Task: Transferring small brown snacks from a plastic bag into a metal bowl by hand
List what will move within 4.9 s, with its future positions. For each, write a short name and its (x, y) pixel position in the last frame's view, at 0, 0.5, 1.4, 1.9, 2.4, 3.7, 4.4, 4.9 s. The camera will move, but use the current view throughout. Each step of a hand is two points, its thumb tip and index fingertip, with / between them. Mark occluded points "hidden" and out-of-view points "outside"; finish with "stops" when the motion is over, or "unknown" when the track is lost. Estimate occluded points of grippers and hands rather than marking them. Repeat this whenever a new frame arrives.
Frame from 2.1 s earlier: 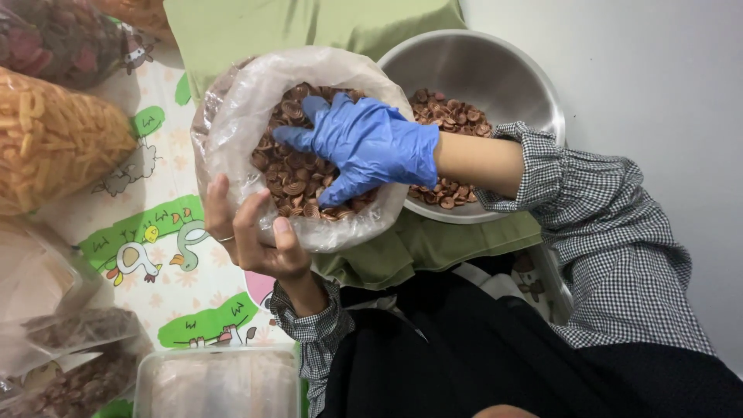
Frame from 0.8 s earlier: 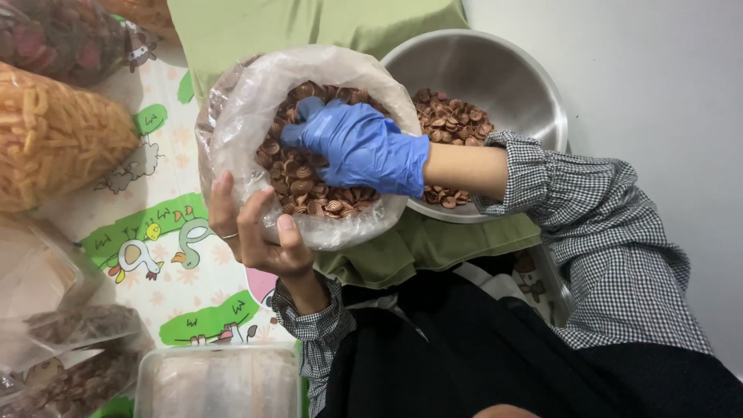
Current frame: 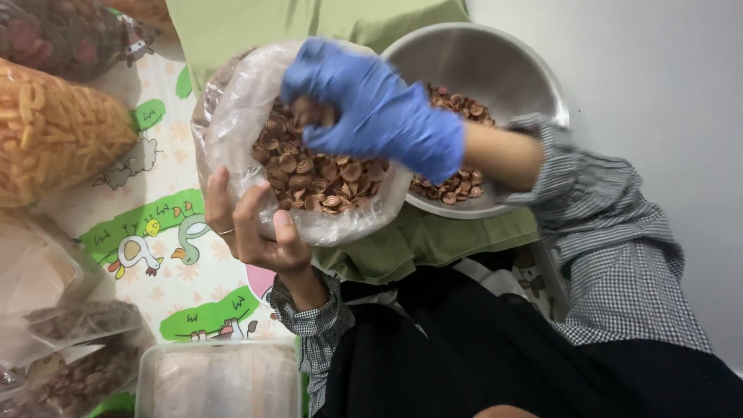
handful of brown snacks: (313, 113) (449, 71) hidden hidden hidden hidden hidden hidden
handful of brown snacks: hidden hidden hidden hidden hidden hidden (312, 164) (306, 148)
right hand: (312, 112)/(288, 107) (432, 92)/(426, 76) (328, 103)/(306, 104) (283, 155)/(264, 133) (315, 204)/(291, 120) (316, 205)/(282, 139) (315, 198)/(291, 149) (309, 165)/(297, 155)

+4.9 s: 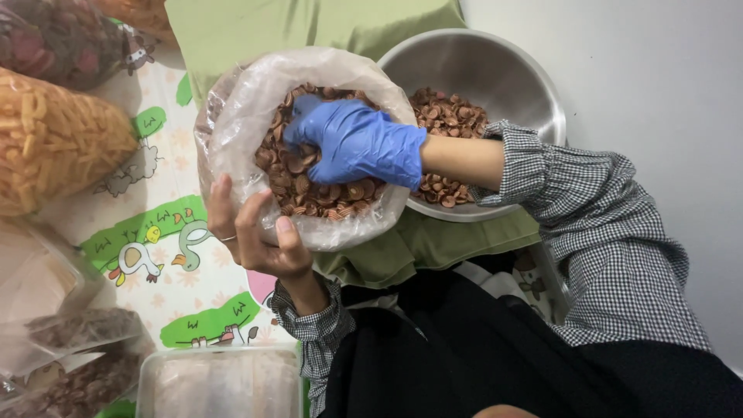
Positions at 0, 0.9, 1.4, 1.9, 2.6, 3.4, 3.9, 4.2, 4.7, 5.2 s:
clear plastic bag of brown snacks: (304, 150) (305, 151) (301, 150) (300, 153) (302, 150) (306, 167) stops
handful of brown snacks: (305, 154) (461, 73) hidden hidden hidden hidden hidden hidden hidden hidden
handful of brown snacks: hidden hidden hidden hidden hidden hidden hidden hidden (319, 183) (401, 115)
left hand: (286, 220)/(267, 194) (277, 221)/(268, 198) (284, 219)/(265, 194) (284, 224)/(265, 197) (281, 223)/(269, 201) (261, 241)/(257, 232) (266, 242)/(262, 230) stops
right hand: (308, 171)/(296, 162) (442, 95)/(440, 81) (346, 185)/(316, 168) (316, 172)/(299, 161) (318, 176)/(284, 151) (331, 249)/(264, 176) (333, 231)/(269, 179) (330, 224)/(270, 180) (324, 191)/(283, 181) (399, 125)/(385, 122)

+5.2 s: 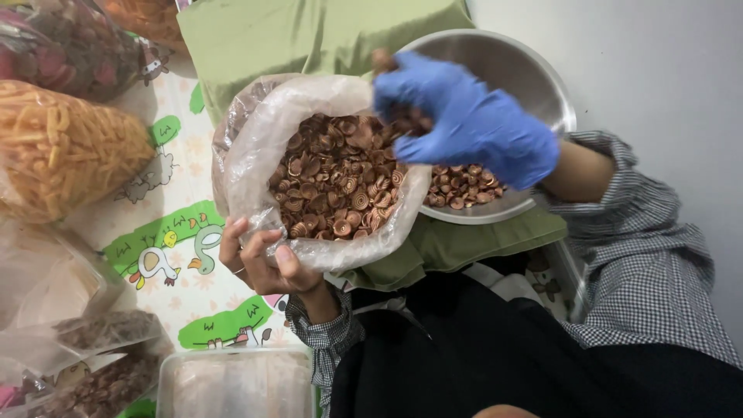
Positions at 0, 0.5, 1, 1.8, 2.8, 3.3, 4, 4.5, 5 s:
handful of brown snacks: (407, 120) (482, 89) hidden hidden hidden hidden hidden hidden hidden
handful of brown snacks: hidden hidden hidden hidden hidden (323, 194) (396, 124) (467, 131) hidden
left hand: (280, 251)/(277, 238) (282, 250)/(279, 240) (281, 250)/(279, 237) (284, 244)/(276, 230) (284, 245)/(279, 231) (284, 243)/(279, 230) (279, 244)/(277, 231) (276, 244)/(274, 230) (274, 235)/(241, 236)
right hand: (405, 130)/(391, 128) (468, 104)/(462, 86) (409, 122)/(400, 107) (327, 228)/(279, 185) (344, 227)/(289, 174) (337, 211)/(299, 180) (398, 121)/(381, 129) (448, 134)/(438, 125) (404, 179)/(408, 198)

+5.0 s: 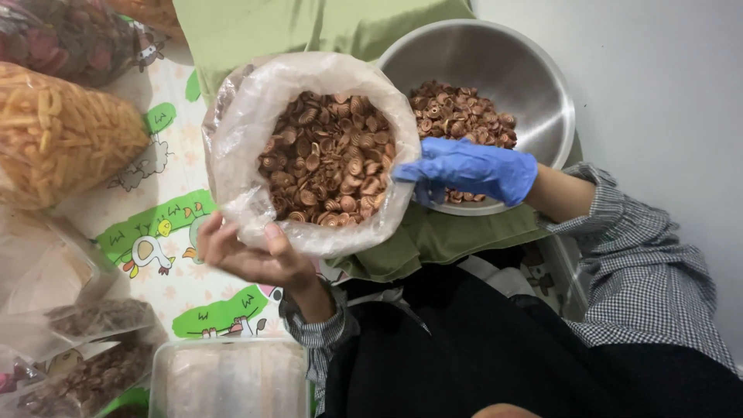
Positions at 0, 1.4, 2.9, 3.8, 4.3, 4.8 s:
clear plastic bag of brown snacks: (312, 154) (262, 137) (279, 135) (281, 136) stops
left hand: (266, 223)/(232, 223) (306, 209)/(302, 197) (329, 217)/(329, 249) (264, 196)/(216, 156) (267, 203)/(231, 164) (267, 204)/(233, 166)
right hand: (397, 169)/(401, 189) (356, 105)/(357, 84) (289, 197)/(253, 125) (292, 180)/(240, 145) (281, 177)/(258, 156) (258, 164)/(271, 130)

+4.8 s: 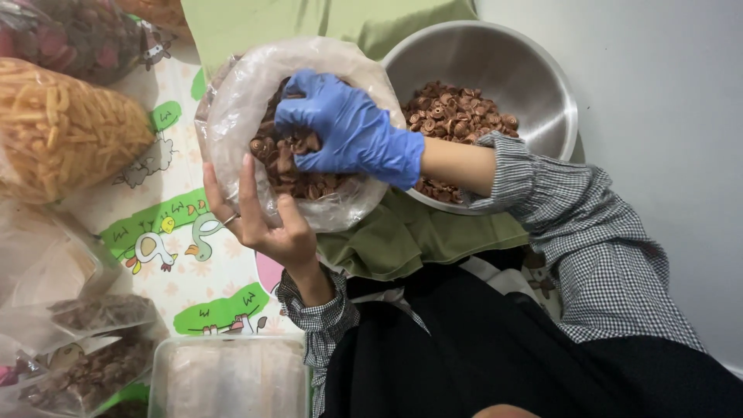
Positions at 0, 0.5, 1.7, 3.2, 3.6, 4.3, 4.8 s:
handful of brown snacks: (302, 140) (431, 85) hidden hidden hidden hidden hidden
right hand: (272, 157)/(285, 125) (417, 90)/(416, 68) (286, 143)/(276, 131) (306, 186)/(264, 113) (330, 185)/(276, 119) (333, 164)/(276, 135) (291, 146)/(281, 130)

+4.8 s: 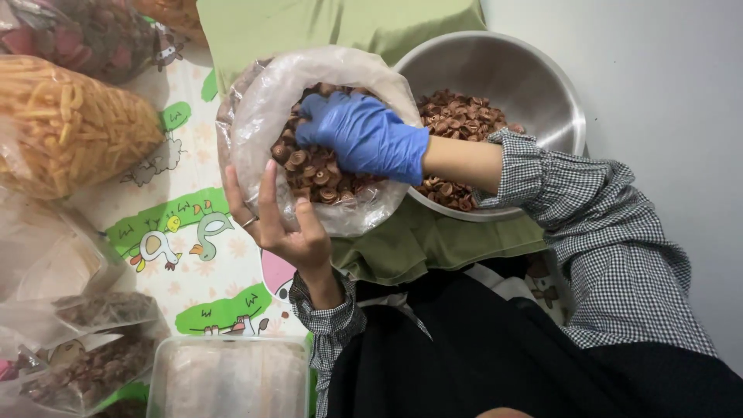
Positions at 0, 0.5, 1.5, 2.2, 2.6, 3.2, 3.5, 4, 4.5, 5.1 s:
handful of brown snacks: hidden hidden hidden hidden hidden hidden hidden (324, 146) (368, 129) (486, 130)
right hand: (307, 149)/(299, 133) (318, 149)/(301, 130) (449, 117)/(435, 98) (327, 150)/(316, 121) (327, 194)/(278, 122) (331, 190)/(299, 133) (323, 173)/(288, 137) (317, 165)/(301, 140) (368, 153)/(338, 133) (483, 156)/(463, 111)

